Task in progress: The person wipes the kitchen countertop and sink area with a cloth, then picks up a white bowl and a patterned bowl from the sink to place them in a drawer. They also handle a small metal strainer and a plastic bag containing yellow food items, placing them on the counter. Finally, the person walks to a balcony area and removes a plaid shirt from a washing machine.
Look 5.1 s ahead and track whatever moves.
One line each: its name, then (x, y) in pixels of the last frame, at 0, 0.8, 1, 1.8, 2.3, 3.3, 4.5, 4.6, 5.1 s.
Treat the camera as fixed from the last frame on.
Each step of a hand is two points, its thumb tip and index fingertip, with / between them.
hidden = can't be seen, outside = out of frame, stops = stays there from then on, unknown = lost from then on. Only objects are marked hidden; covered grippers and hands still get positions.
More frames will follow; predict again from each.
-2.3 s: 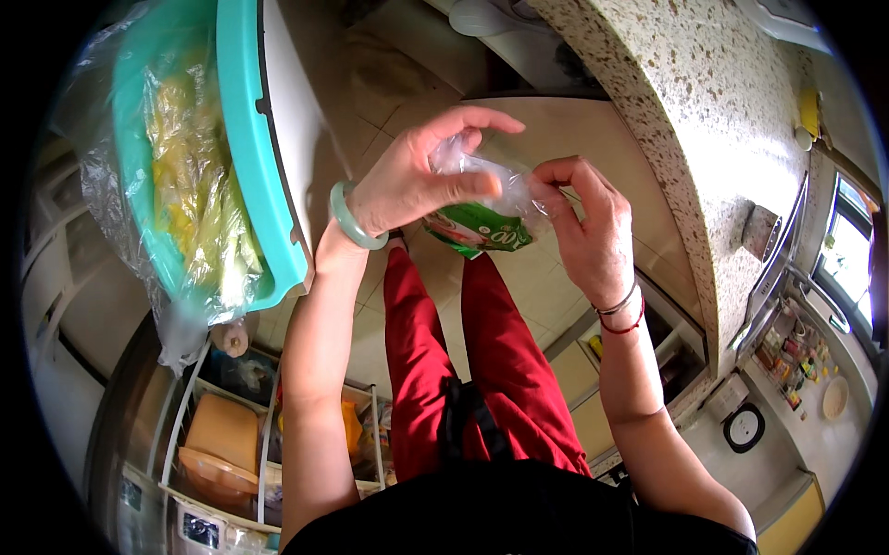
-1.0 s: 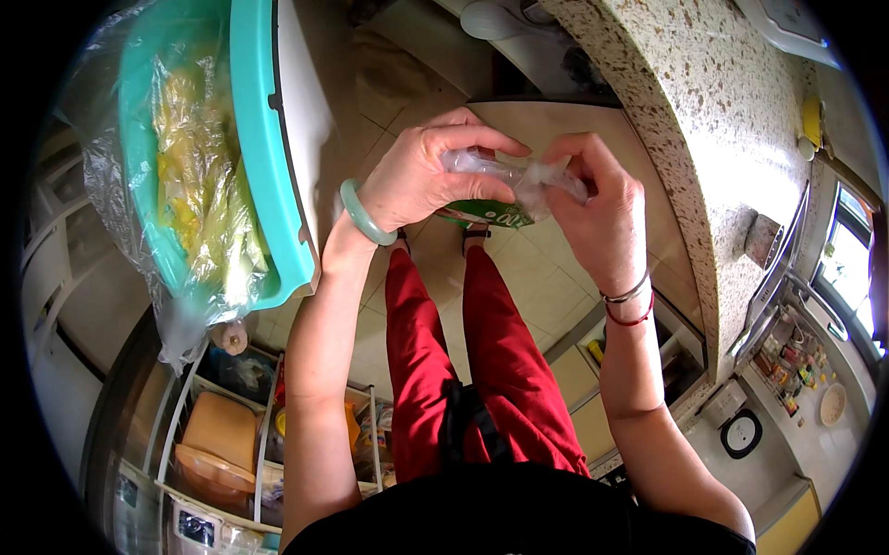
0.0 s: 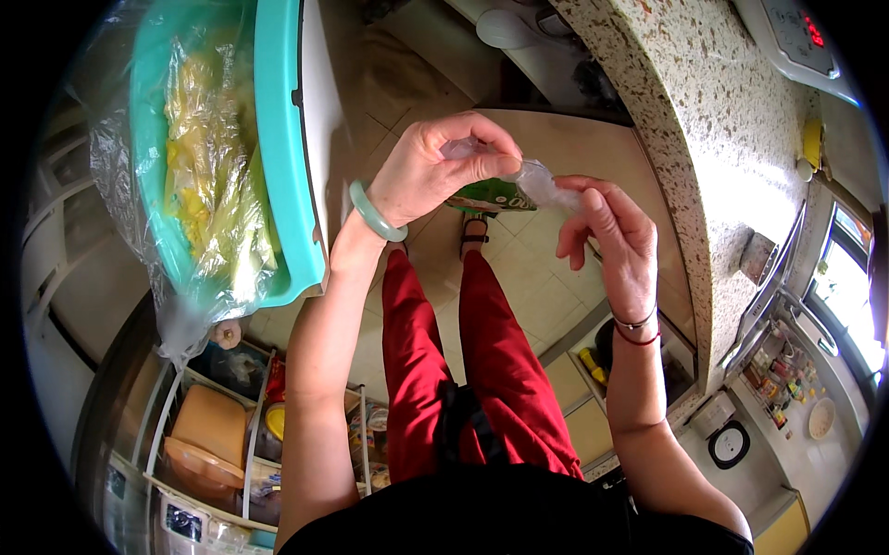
green and white plastic packet: (489, 187) (493, 182) (488, 193) (479, 188) (479, 186) (500, 123) (475, 23) (474, 24) outside
white mesh strainer liner: (558, 196) (580, 204) (606, 204) (584, 206) hidden hidden hidden hidden hidden
left hand: (508, 165)/(510, 157) (514, 173)/(517, 164) (509, 163)/(508, 156) (498, 159)/(501, 151) (507, 157)/(509, 155) (469, 106)/(447, 52) (396, 47)/(384, 24) (395, 57)/(388, 37) (403, 55)/(392, 33)
right hand: (593, 190)/(565, 185) (558, 198)/(561, 177) (578, 190)/(587, 157) (542, 204)/(550, 179) (528, 210)/(537, 189) (557, 131)/(555, 160) (464, 77)/(468, 83) (465, 79)/(470, 89) (466, 22)/(469, 36)

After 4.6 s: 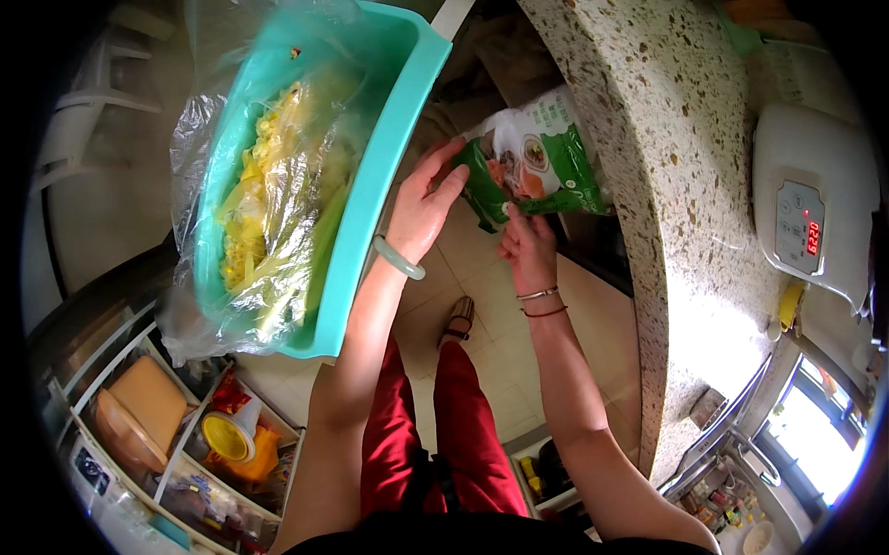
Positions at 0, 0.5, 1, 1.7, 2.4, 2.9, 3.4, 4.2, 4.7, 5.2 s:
green and white plastic packet: (535, 162) (536, 130) hidden hidden hidden hidden hidden hidden hidden hidden
white mesh strainer liner: hidden hidden hidden (534, 380) hidden hidden hidden hidden (706, 505) (738, 514)
teal hanging waste bin: (313, 180) (313, 180) (313, 180) (413, 216) (500, 199) (548, 231) stops
clear plastic bag with yellow food scraps: (281, 201) (281, 201) (281, 201) (281, 201) (281, 201) (281, 201) (508, 215) (546, 221) (530, 217) (530, 217)
beige cabinet door: (450, 19) (450, 19) (450, 19) (518, 35) (514, 25) (512, 20) (512, 20) hidden hidden hidden
left hand: (463, 171)/(462, 146) (471, 174)/(467, 143) (545, 111)/(526, 76) (543, 376)/(510, 300) (613, 286)/(614, 247) (639, 300)/(636, 223) (522, 87)/(529, 16) (519, 61)/(490, 24) (687, 512)/(712, 504) (736, 526)/(737, 508)
right hand: (509, 207)/(509, 216) (530, 158)/(526, 170) (568, 82)/(558, 81) (567, 337)/(525, 336) (630, 343)/(604, 313) (612, 356)/(596, 348) (574, 335)/(575, 340) (651, 354)/(641, 333) (757, 485)/(751, 447) (745, 514)/(740, 504)

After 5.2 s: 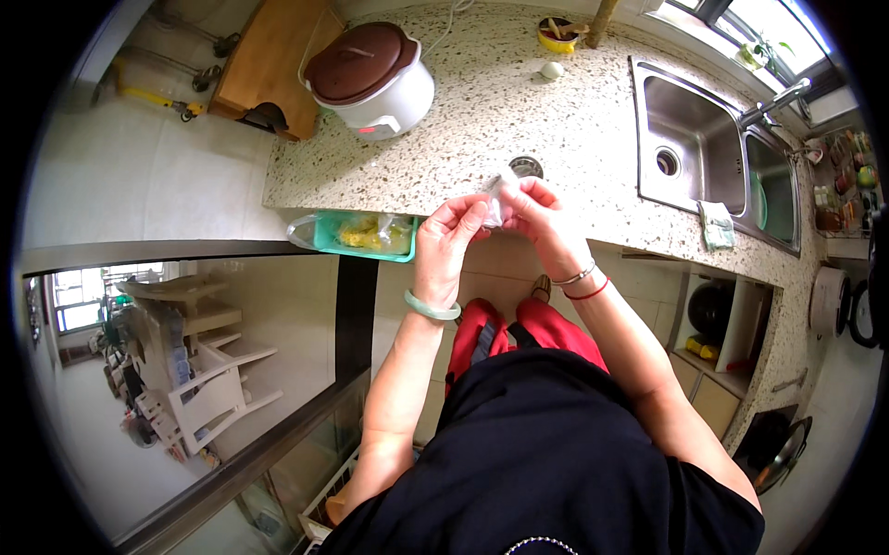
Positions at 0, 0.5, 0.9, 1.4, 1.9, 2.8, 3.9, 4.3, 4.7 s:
white mesh strainer liner: (496, 198) (545, 181) (535, 177) (542, 164) (534, 153) (534, 149) (525, 177) (525, 185) (520, 187)
left hand: (480, 208)/(485, 200) (532, 195)/(529, 191) (517, 176)/(520, 174) (523, 166)/(527, 154) (522, 155)/(524, 152) (527, 150)/(530, 149) (518, 178)/(512, 160) (511, 184)/(507, 169) (509, 186)/(507, 171)
right hand: (511, 188)/(505, 191) (566, 181)/(568, 175) (557, 166)/(554, 177) (556, 150)/(552, 163) (547, 157)/(557, 153) (549, 146)/(544, 150) (556, 169)/(552, 169) (540, 181)/(545, 178) (531, 183)/(535, 178)

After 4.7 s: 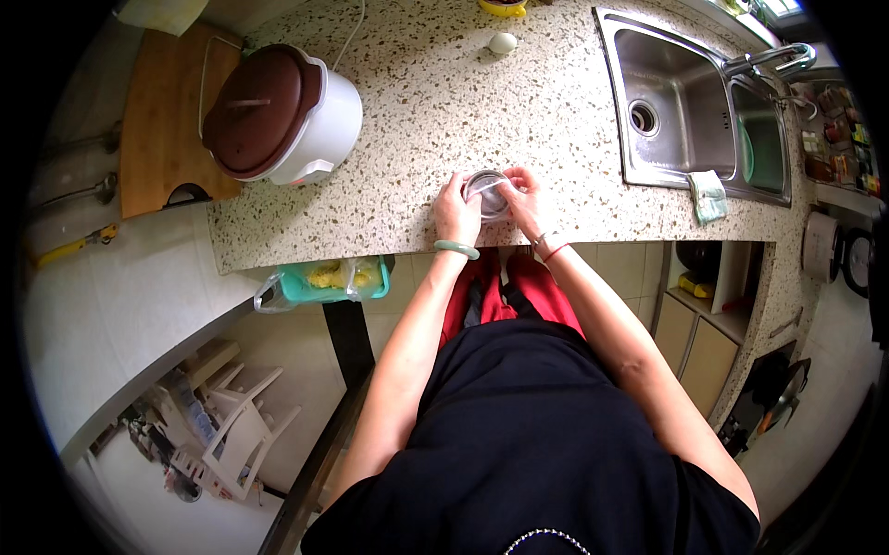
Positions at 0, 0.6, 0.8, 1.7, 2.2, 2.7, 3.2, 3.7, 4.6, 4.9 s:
white mesh strainer liner: (488, 191) (510, 182) (506, 184) (518, 206) (547, 197) (547, 201) (533, 187) (538, 185) (610, 150) (652, 131)
small perforated metal sink strainer: (486, 194) (513, 185) (508, 187) (528, 226) (558, 207) (560, 207) (541, 189) (545, 186) (633, 147) (675, 125)
left hand: (474, 192)/(469, 174) (513, 192)/(497, 159) (510, 191)/(493, 157) (522, 204)/(525, 177) (531, 189)/(531, 165) (510, 175)/(516, 154) (524, 172)/(518, 158) (538, 179)/(529, 159) (604, 151)/(599, 127) (646, 133)/(641, 115)
right hand: (498, 185)/(502, 176) (525, 172)/(525, 159) (519, 176)/(522, 160) (534, 170)/(534, 179) (546, 193)/(543, 164) (546, 195)/(540, 163) (548, 197)/(541, 156) (550, 185)/(544, 159) (634, 147)/(637, 141) (675, 137)/(678, 130)

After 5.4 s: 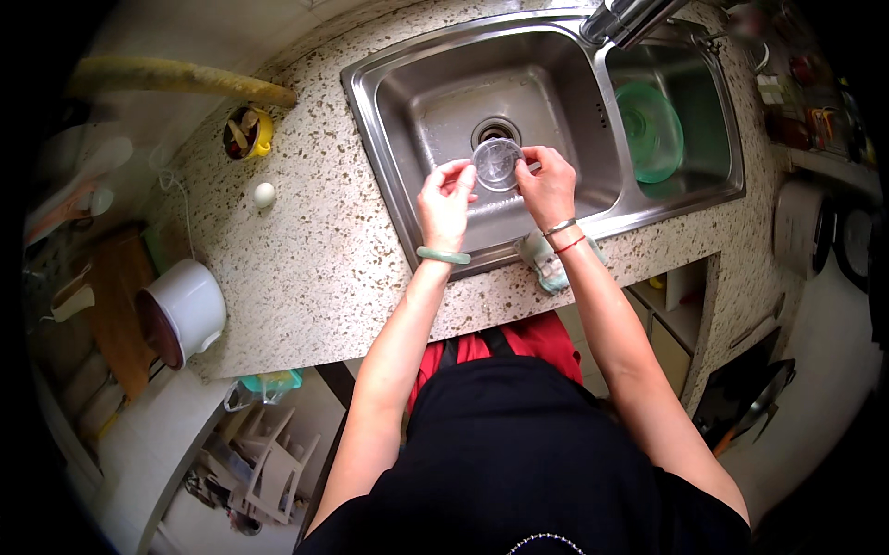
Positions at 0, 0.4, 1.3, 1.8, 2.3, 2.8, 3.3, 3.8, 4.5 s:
white mesh strainer liner: (497, 164) (505, 147) (494, 144) stops
small perforated metal sink strainer: (497, 164) (505, 147) (494, 144) stops
pale green dishcloth: (558, 259) (558, 259) (558, 259) (558, 259) (558, 259) (558, 259) (558, 259) (558, 259) (517, 269)
left hand: (470, 169)/(465, 160) (491, 158)/(484, 147) (482, 159)/(476, 149) (481, 154)/(477, 145) (487, 171)/(486, 153) (489, 167)/(487, 157) (492, 181)/(495, 160) (504, 158)/(498, 151) (486, 259)/(491, 229)
right hand: (517, 161)/(520, 156) (523, 144)/(524, 138) (512, 141)/(511, 134) (512, 140)/(510, 134) (515, 167)/(498, 148) (506, 166)/(495, 151) (520, 166)/(504, 152) (511, 149)/(505, 156) (495, 249)/(501, 221)

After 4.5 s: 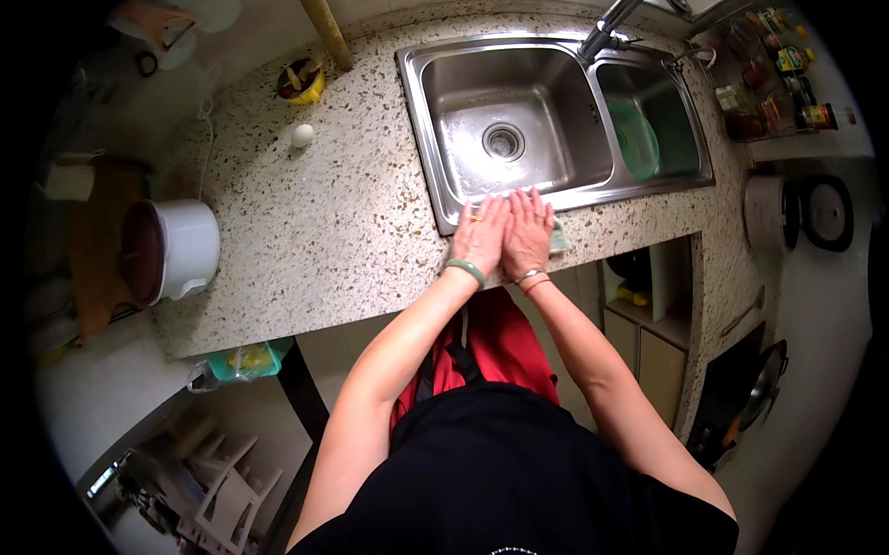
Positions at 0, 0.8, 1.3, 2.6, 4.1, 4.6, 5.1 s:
pale green dishcloth: (528, 226) (443, 240) (387, 131) (291, 295) (584, 225) (581, 232) (602, 226)
left hand: (495, 228)/(500, 201) (439, 278)/(426, 243) (385, 165)/(377, 129) (327, 326)/(290, 304) (570, 280)/(581, 227) (573, 269)/(575, 238) (453, 184)/(489, 156)
right hand: (505, 218)/(510, 194) (441, 264)/(429, 234) (392, 150)/(383, 123) (306, 316)/(285, 298) (573, 250)/(586, 218) (584, 237)/(589, 209) (581, 155)/(537, 144)

